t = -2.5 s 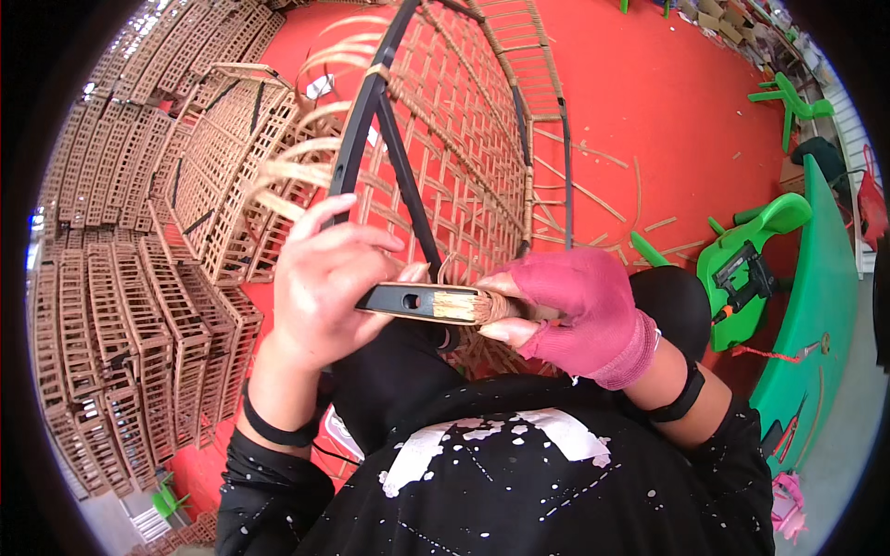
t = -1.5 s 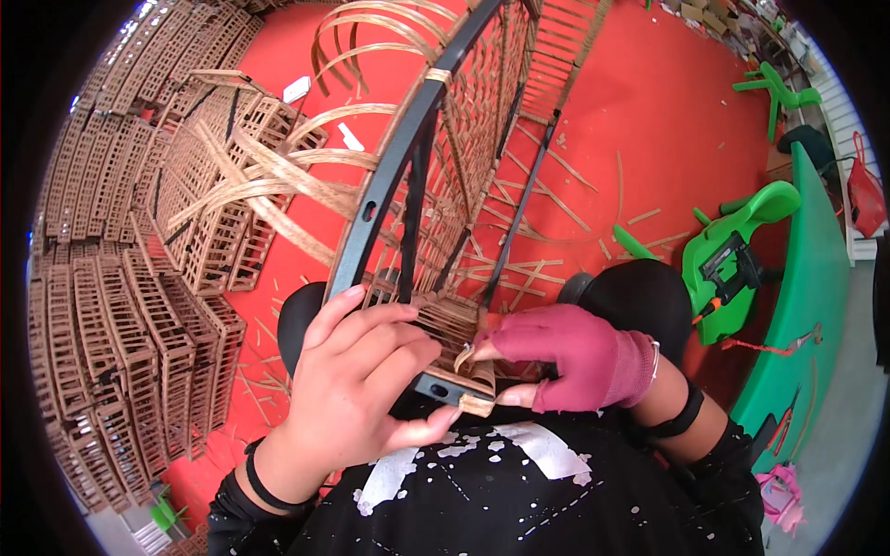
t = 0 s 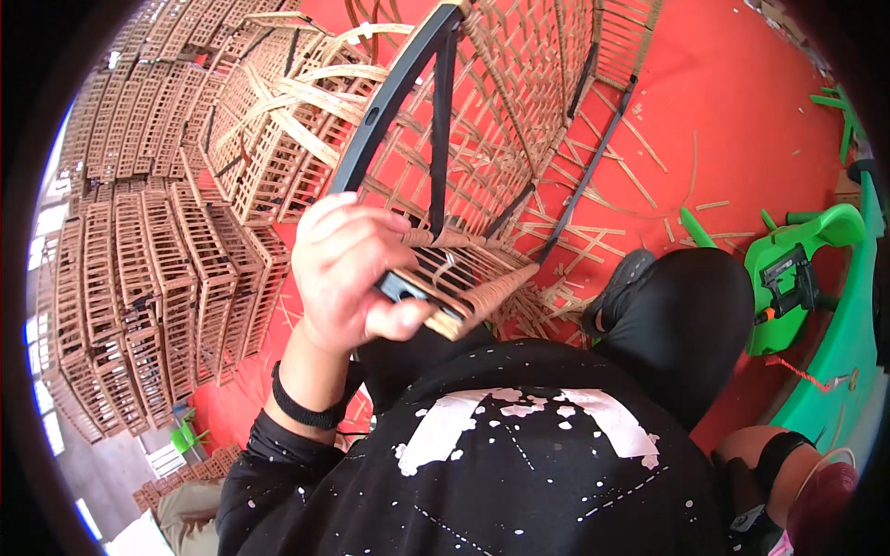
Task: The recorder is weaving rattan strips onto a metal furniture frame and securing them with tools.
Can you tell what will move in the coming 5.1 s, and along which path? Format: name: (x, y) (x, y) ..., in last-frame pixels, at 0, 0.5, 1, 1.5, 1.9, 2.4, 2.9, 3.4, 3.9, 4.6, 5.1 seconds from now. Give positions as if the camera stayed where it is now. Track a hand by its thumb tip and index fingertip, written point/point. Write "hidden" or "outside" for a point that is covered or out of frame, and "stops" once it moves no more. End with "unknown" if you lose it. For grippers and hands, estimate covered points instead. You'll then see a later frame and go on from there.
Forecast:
rattan-woven metal furniture frame: (487, 153) (509, 146) (495, 110) (498, 103) (444, 47) (344, 73) (373, 99) (425, 124) (446, 255) (487, 276) (406, 289)
left hand: (449, 312)/(400, 261) (474, 323)/(442, 279) (458, 334)/(452, 282) (468, 329)/(455, 270) (426, 235)/(372, 136) (233, 89)/(231, 66) (219, 84)/(230, 72) (241, 158)/(261, 143) (309, 296)/(306, 274) (308, 306)/(362, 288) (308, 314)/(342, 287)
right hand: (740, 496)/(758, 461) outside (656, 454)/(664, 416) (517, 329)/(520, 288) (532, 284)/(529, 241) (389, 172)/(423, 129) (498, 195)/(521, 195) (553, 64)/(588, 59) (567, 228)/(612, 170) (357, 336)/(307, 317) (340, 332)/(289, 321)

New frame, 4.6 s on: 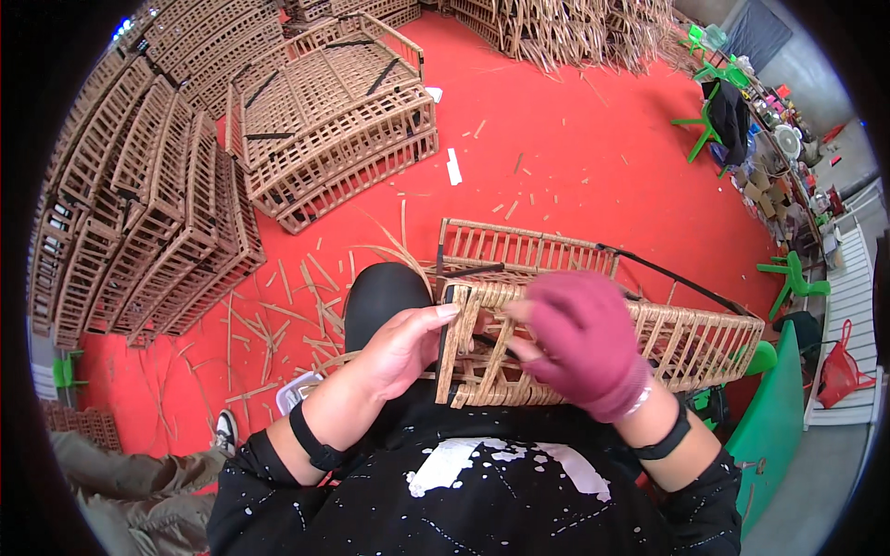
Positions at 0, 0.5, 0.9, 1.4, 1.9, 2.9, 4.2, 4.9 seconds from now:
rattan-woven metal furniture frame: (612, 327) (597, 316) (608, 316) (664, 327) (655, 339) (621, 322) (555, 319) (558, 311)
metal weaving tool with red ribbon: (751, 464) (751, 464) (751, 464) (751, 464) (751, 464) (758, 459) (745, 245) (540, 338)
tan rattan strip: (503, 334) (486, 327) (488, 340) hidden hidden hidden hidden hidden
left hand: (448, 307)/(479, 314) (439, 314)/(465, 307) (468, 341)/(486, 310) (445, 312)/(453, 297) (484, 300)/(484, 284) (472, 330)/(481, 306) (484, 336)/(492, 315) (460, 355)/(474, 332)
right hand: (524, 341)/(524, 311) (499, 335)/(483, 309) (503, 348)/(491, 330) (553, 360)/(561, 326) (748, 470)/(740, 469) (754, 458)/(750, 459) (722, 321)/(728, 270) (595, 395)/(569, 354)

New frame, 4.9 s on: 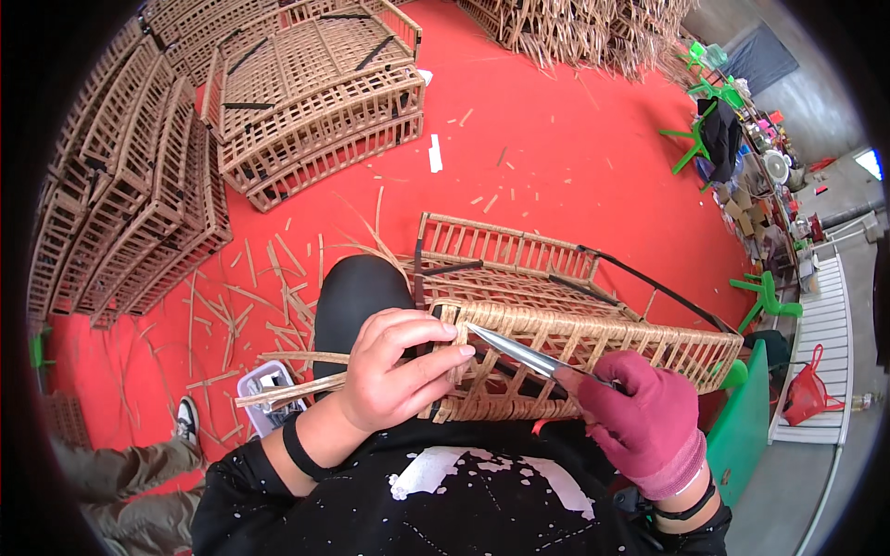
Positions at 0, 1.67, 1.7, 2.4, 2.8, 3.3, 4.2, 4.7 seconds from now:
rattan-woven metal furniture frame: (556, 331) (531, 312) (530, 312) (542, 323) (539, 325) (531, 324) (606, 347) (614, 329)
metal weaving tool with red ribbon: (542, 364) (534, 322) (533, 318) (531, 309) (533, 317) (529, 302) (766, 345) (701, 492)
left hand: (445, 370)/(465, 349) (451, 327)/(465, 327) (450, 327)/(464, 326) (449, 324)/(456, 330) (450, 327)/(454, 335) (448, 324)/(449, 335) (428, 328)/(436, 332) (414, 260)/(426, 276)
right hand: (590, 421)/(569, 381) (610, 353)/(592, 327) (600, 349)/(582, 325) (558, 332)/(589, 301) (547, 339)/(585, 311) (547, 322)/(581, 291) (747, 367)/(758, 362) (690, 492)/(698, 496)

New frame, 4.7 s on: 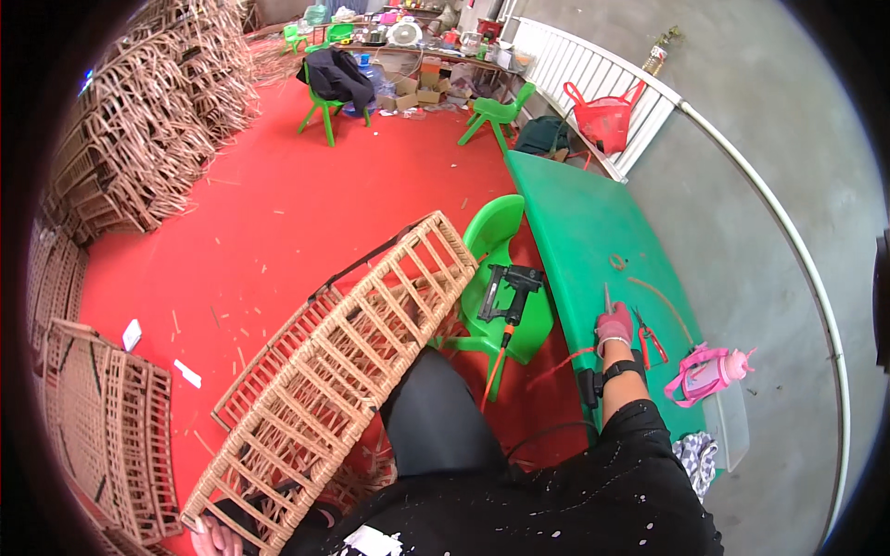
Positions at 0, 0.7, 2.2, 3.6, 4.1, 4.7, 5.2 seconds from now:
rattan-woven metal furniture frame: (334, 368) (325, 395) (288, 393) (271, 479) (264, 531) (258, 513) (267, 507)
tan rattan strip: hidden hidden hidden (240, 538) (235, 526) (228, 510) (232, 522)
left hand: (193, 517)/(205, 516) (192, 517)/(197, 515) (188, 509)/(202, 517) (238, 538)/(252, 528) (244, 544)/(263, 537) (258, 548)/(216, 540) (252, 540)/(218, 525)
right hand: (604, 315)/(616, 305) (539, 483)/(550, 483) (474, 401)/(479, 400) (259, 528)/(219, 527) (225, 521)/(223, 514) (225, 508)/(237, 495) (234, 500)/(237, 489)

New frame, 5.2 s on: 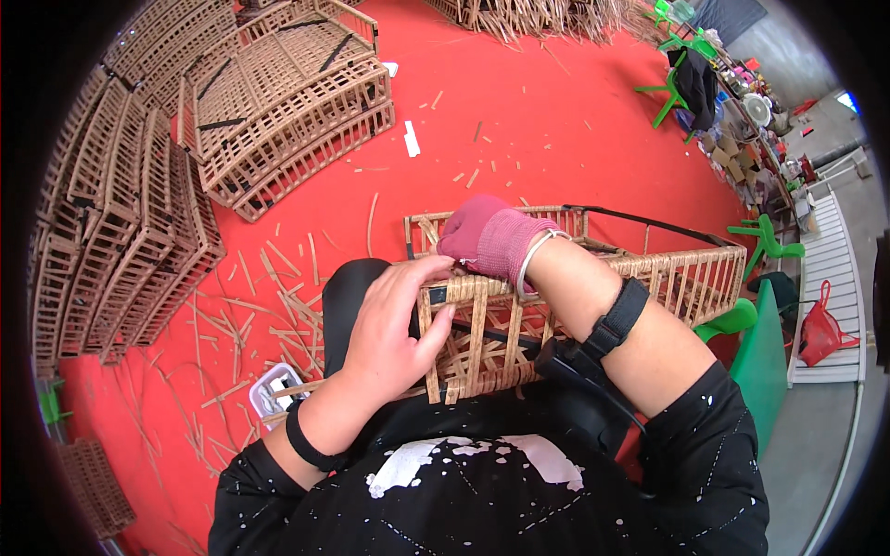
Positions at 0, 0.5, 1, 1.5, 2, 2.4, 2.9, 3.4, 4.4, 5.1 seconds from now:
rattan-woven metal furniture frame: (535, 309) (575, 283) (580, 289) (593, 289) (533, 297) (535, 298) (588, 287) (598, 285) (633, 284) (612, 281)
tan rattan strip: (438, 274) (448, 292) (459, 310) (445, 261) (428, 219) (427, 233) (459, 296) (468, 307) (467, 154) (449, 265)
left hand: (445, 310)/(442, 263) (450, 313)/(450, 273) (441, 333)/(452, 283) (440, 316)/(433, 260) (454, 307)/(454, 273) (461, 311)/(459, 272) (462, 316)/(462, 243) (455, 346)/(448, 253) (460, 185)/(475, 249) (461, 196)/(460, 204)
right hand: (446, 260)/(451, 256) (463, 290)/(453, 266) (469, 303)/(463, 278) (472, 246)/(465, 237) (447, 237)/(458, 234) (450, 252)/(456, 245) (474, 315)/(452, 264) (480, 301)/(462, 265) (490, 308)/(518, 245) (482, 326)/(512, 279)

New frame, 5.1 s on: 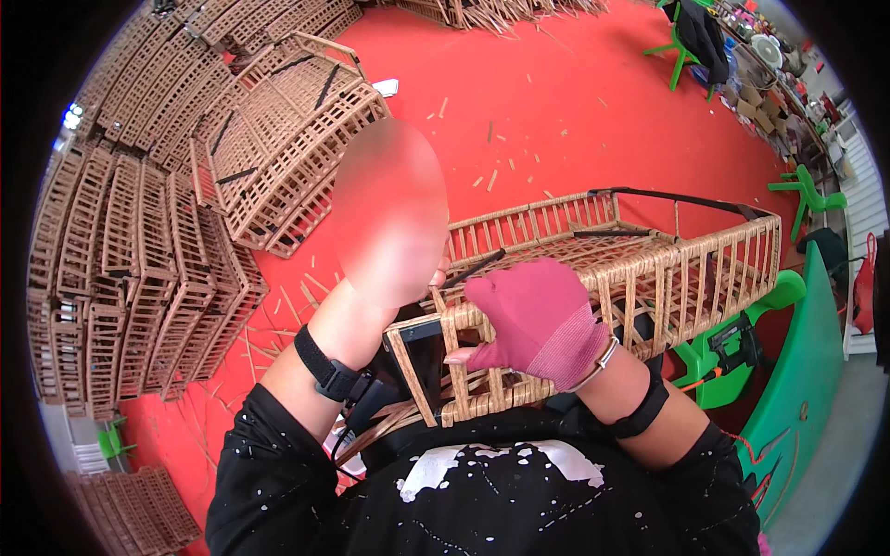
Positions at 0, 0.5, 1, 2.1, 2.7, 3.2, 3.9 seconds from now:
rattan-woven metal furniture frame: (605, 292) (583, 289) (595, 293) (631, 299) (590, 304) (560, 308) (472, 314)
tan rattan strip: (437, 295) (440, 213) (432, 199) (385, 386) (377, 233) hidden hidden
left hand: (440, 223)/(436, 233) (444, 211)/(437, 226) (427, 214)/(435, 275) (388, 405)/(416, 446) (373, 220)/(384, 247) (477, 311)/(478, 332) (494, 348)/(510, 349)
right hand: (462, 358)/(492, 305) (460, 360)/(484, 304) (463, 353)/(495, 297) (489, 355)/(481, 305) (475, 344)/(475, 309) (483, 352)/(460, 312) (475, 369)/(460, 338)

